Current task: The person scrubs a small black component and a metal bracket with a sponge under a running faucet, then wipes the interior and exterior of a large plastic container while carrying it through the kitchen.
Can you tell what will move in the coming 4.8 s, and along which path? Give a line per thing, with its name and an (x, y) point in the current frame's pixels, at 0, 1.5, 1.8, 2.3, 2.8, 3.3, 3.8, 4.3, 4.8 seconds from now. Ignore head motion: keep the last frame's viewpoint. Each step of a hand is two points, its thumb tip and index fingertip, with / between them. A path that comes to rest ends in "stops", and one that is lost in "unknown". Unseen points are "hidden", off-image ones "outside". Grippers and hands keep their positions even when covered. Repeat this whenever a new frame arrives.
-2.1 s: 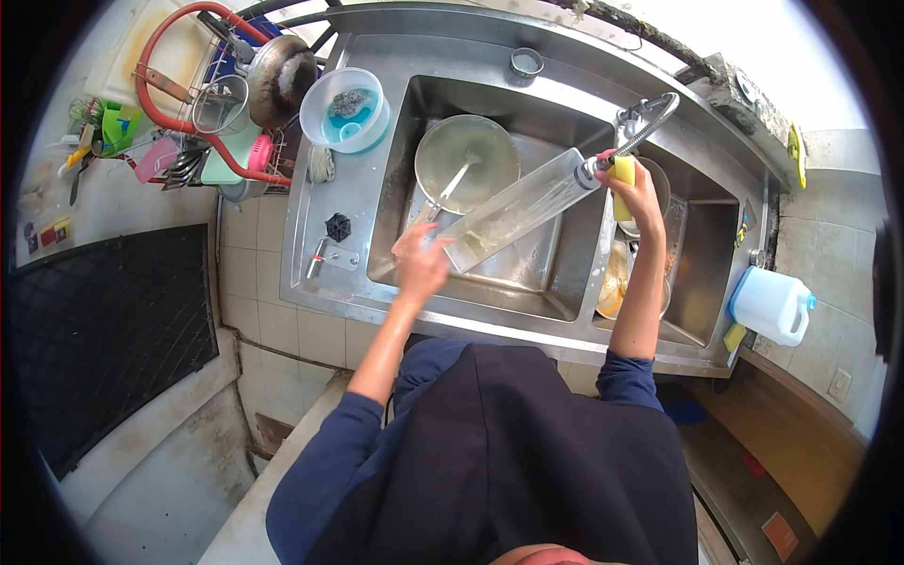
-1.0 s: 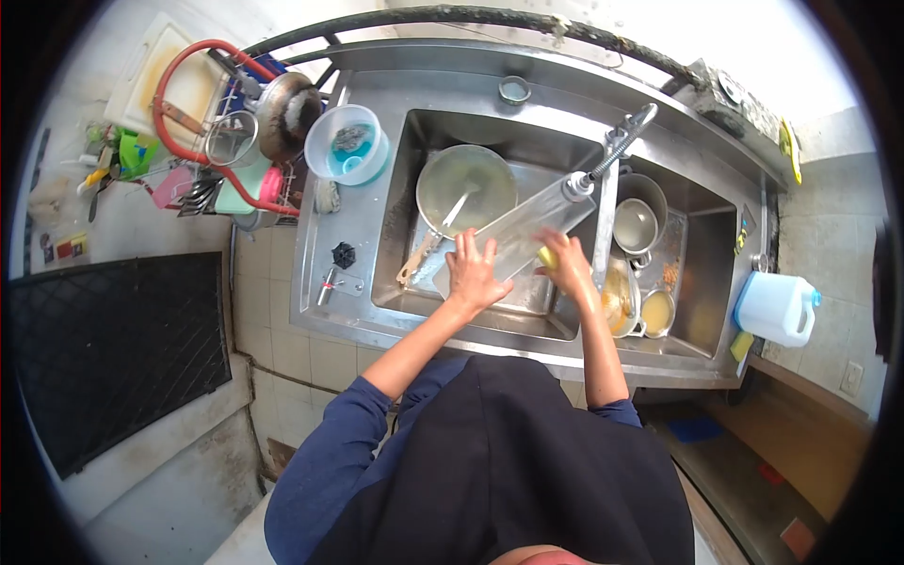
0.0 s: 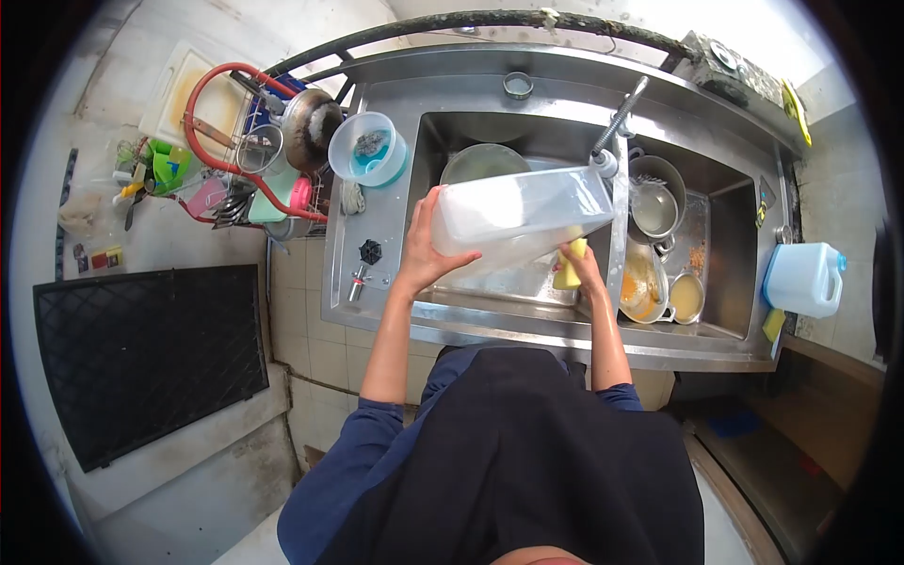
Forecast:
large clear plastic container: (520, 222) (525, 296) (558, 315) (359, 343) (239, 258) (179, 420) (219, 507) (229, 547) outside
yellow sponge: (569, 264) (561, 322) (660, 345) (534, 305) (297, 300) (189, 394) (205, 476) (212, 523) outside
left hand: (479, 252)/(444, 183) (429, 332)/(431, 276) (448, 334)/(465, 267) (290, 410)/(256, 351) (263, 463)/(262, 456) (220, 480)/(219, 470) (250, 527)/(253, 526) outside outside
right hand: (566, 241)/(562, 241) (524, 343)/(504, 326) (644, 370)/(626, 346) (511, 317)/(485, 310) (275, 286)/(274, 272) (181, 388)/(179, 389) (203, 479)/(202, 477) (215, 527)/(214, 526) outside

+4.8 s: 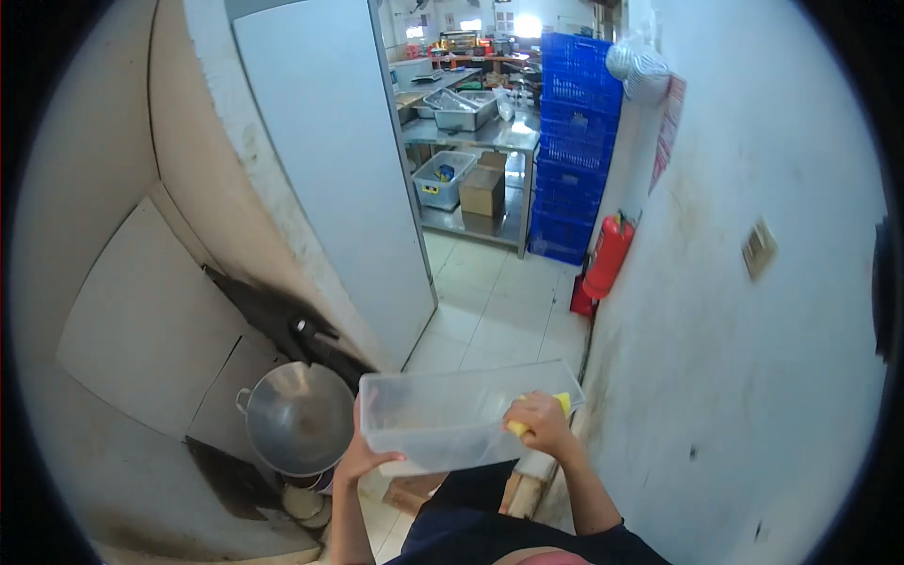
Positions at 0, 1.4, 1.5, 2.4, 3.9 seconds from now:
large clear plastic container: (466, 417) (488, 132) (476, 128) (396, 125) (330, 129)
left hand: (403, 459)/(369, 396) (483, 120)/(469, 105) (471, 117)/(459, 103) (394, 111)/(375, 109) (321, 117)/(317, 114)
right hand: (516, 422)/(515, 420) (470, 159)/(465, 169) (462, 152)/(457, 161) (380, 144)/(377, 153) (320, 149)/(320, 156)

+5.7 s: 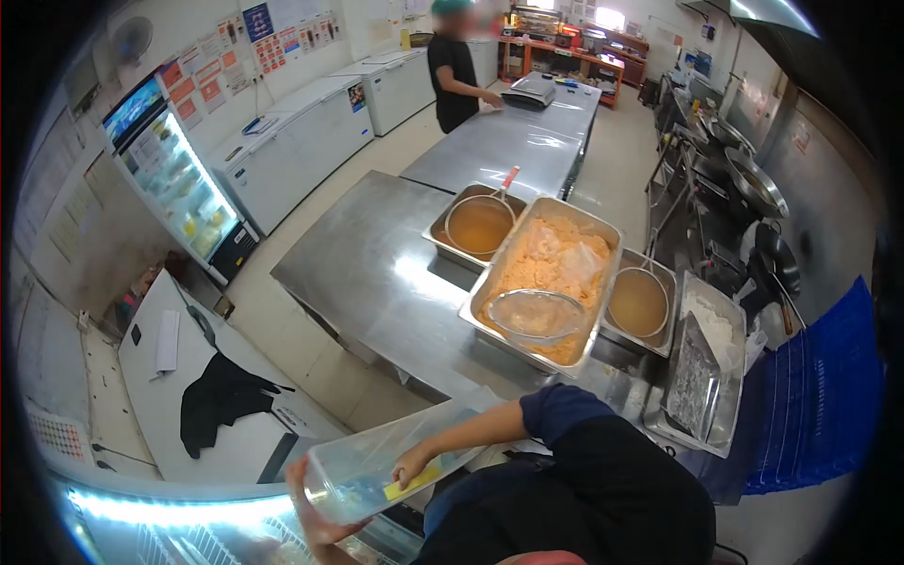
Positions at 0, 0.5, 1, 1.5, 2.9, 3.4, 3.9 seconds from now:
large clear plastic container: (403, 455) (508, 502) (603, 504) (648, 542) (584, 555) (600, 560) (588, 558)
yellow sponge: (412, 482) (517, 551) outside hidden outside outside outside
left hand: (368, 514)/(306, 457) (452, 551)/(390, 454) (641, 479)/(599, 429) (687, 519)/(676, 456) outside/(647, 506) (649, 556)/(628, 504) (637, 557)/(619, 494)
right hand: (400, 487)/(398, 484) (502, 551)/(493, 556) outside outside outside outside outside

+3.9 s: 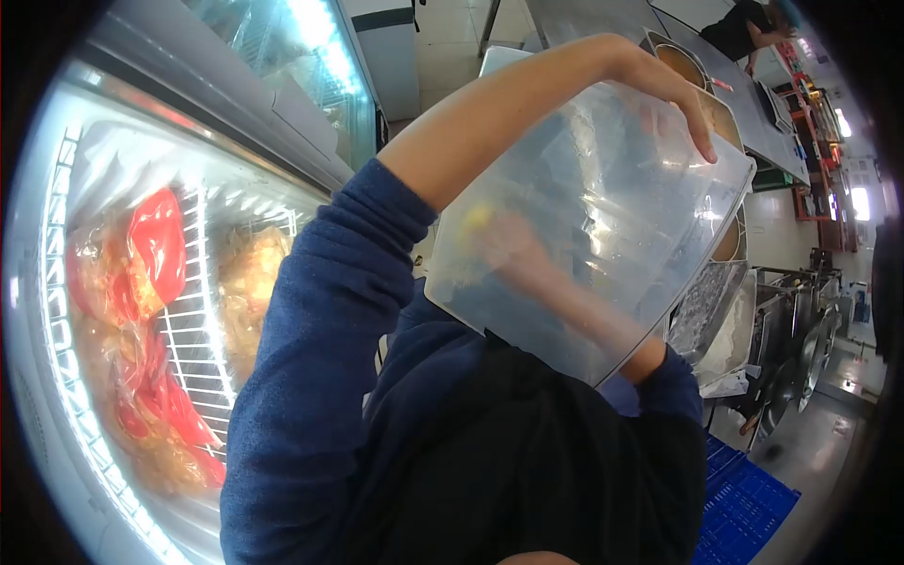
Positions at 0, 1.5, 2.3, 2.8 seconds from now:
large clear plastic container: (586, 219) (563, 231) (563, 242) (544, 245)
yellow sponge: (477, 222) (493, 258) (466, 221) (444, 192)
left hand: (711, 161)/(703, 140) (691, 165)/(698, 115) (699, 156)/(689, 145) (662, 167)/(671, 141)
right hand: (488, 232)/(488, 215) (510, 246)/(503, 221) (479, 207)/(476, 199) (453, 190)/(450, 184)

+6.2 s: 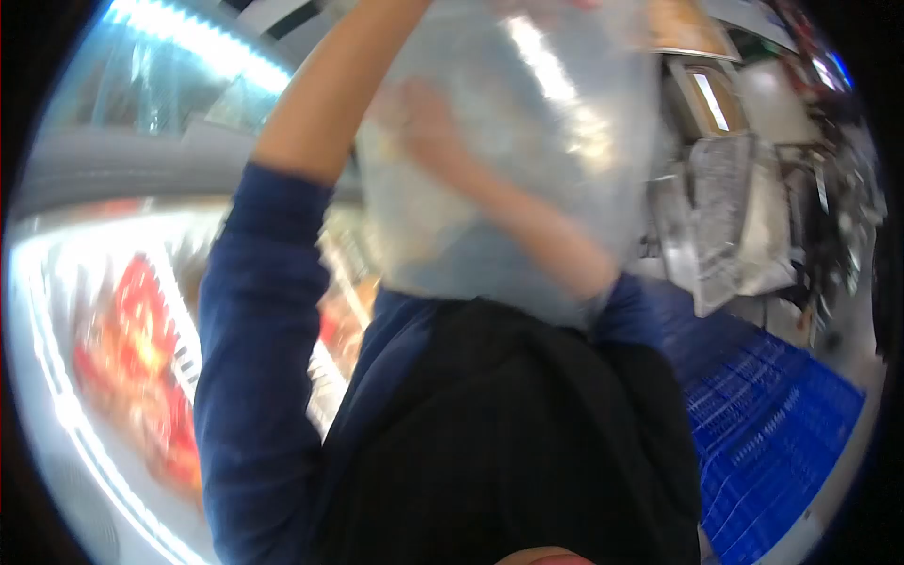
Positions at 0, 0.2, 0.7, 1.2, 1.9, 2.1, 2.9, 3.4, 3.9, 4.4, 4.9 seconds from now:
large clear plastic container: (508, 155) (512, 144) (518, 146) (528, 149) (546, 151) (535, 151) (546, 158) (538, 157) (521, 148) (535, 167) (531, 173)
yellow sponge: hidden (369, 110) (387, 140) (414, 154) (427, 121) (411, 132) (420, 150) (410, 137) (403, 128) (458, 63) (433, 126)
left hand: (565, 0)/(566, 10) outside/(560, 16) (583, 9)/(566, 24) (639, 31)/(616, 24) (655, 44)/(635, 43) (655, 43)/(628, 41) (663, 49)/(632, 42) (650, 45)/(624, 46) (585, 14)/(581, 22) (640, 40)/(614, 34) (655, 59)/(647, 34)
right hand: (388, 129)/(378, 104) (381, 140)/(368, 117) (389, 112)/(393, 104) (419, 122)/(413, 104) (410, 112)/(417, 82) (395, 112)/(411, 89) (411, 131)/(413, 104) (406, 117)/(413, 75) (416, 128)/(418, 102) (474, 57)/(473, 39) (432, 111)/(412, 113)

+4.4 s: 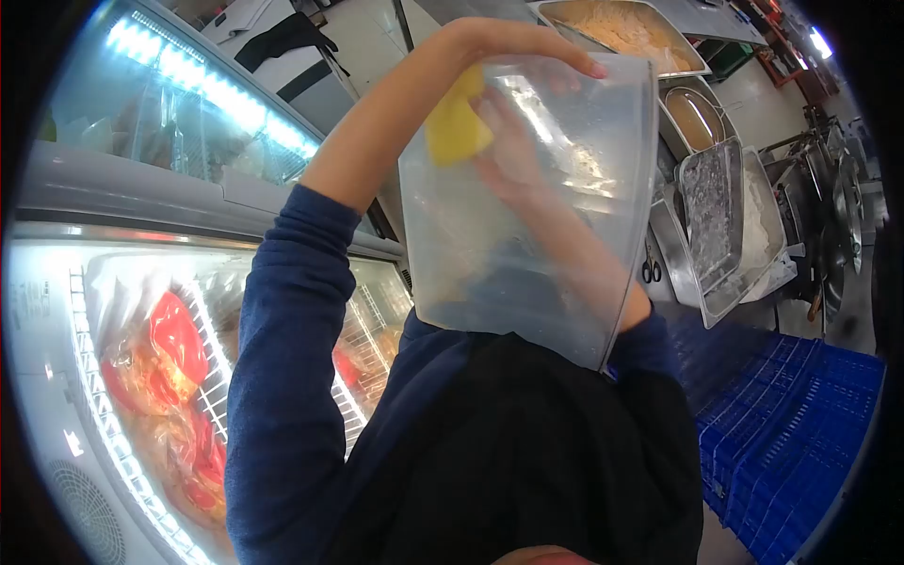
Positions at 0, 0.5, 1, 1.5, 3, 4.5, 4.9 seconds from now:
large clear plastic container: (530, 205) (527, 210) (516, 211) (516, 223) (589, 364) outside outside
yellow sponge: (456, 120) (440, 177) (434, 225) (500, 334) (517, 430) outside outside
left hand: (600, 78)/(585, 75) (615, 91)/(612, 69) (609, 98)/(624, 54) (626, 89)/(621, 70) (648, 267)/(599, 192) outside outside
right hand: (470, 114)/(467, 97) (439, 164)/(421, 167) (432, 228)/(425, 230) (485, 328)/(485, 333) (518, 424)/(511, 423) outside outside

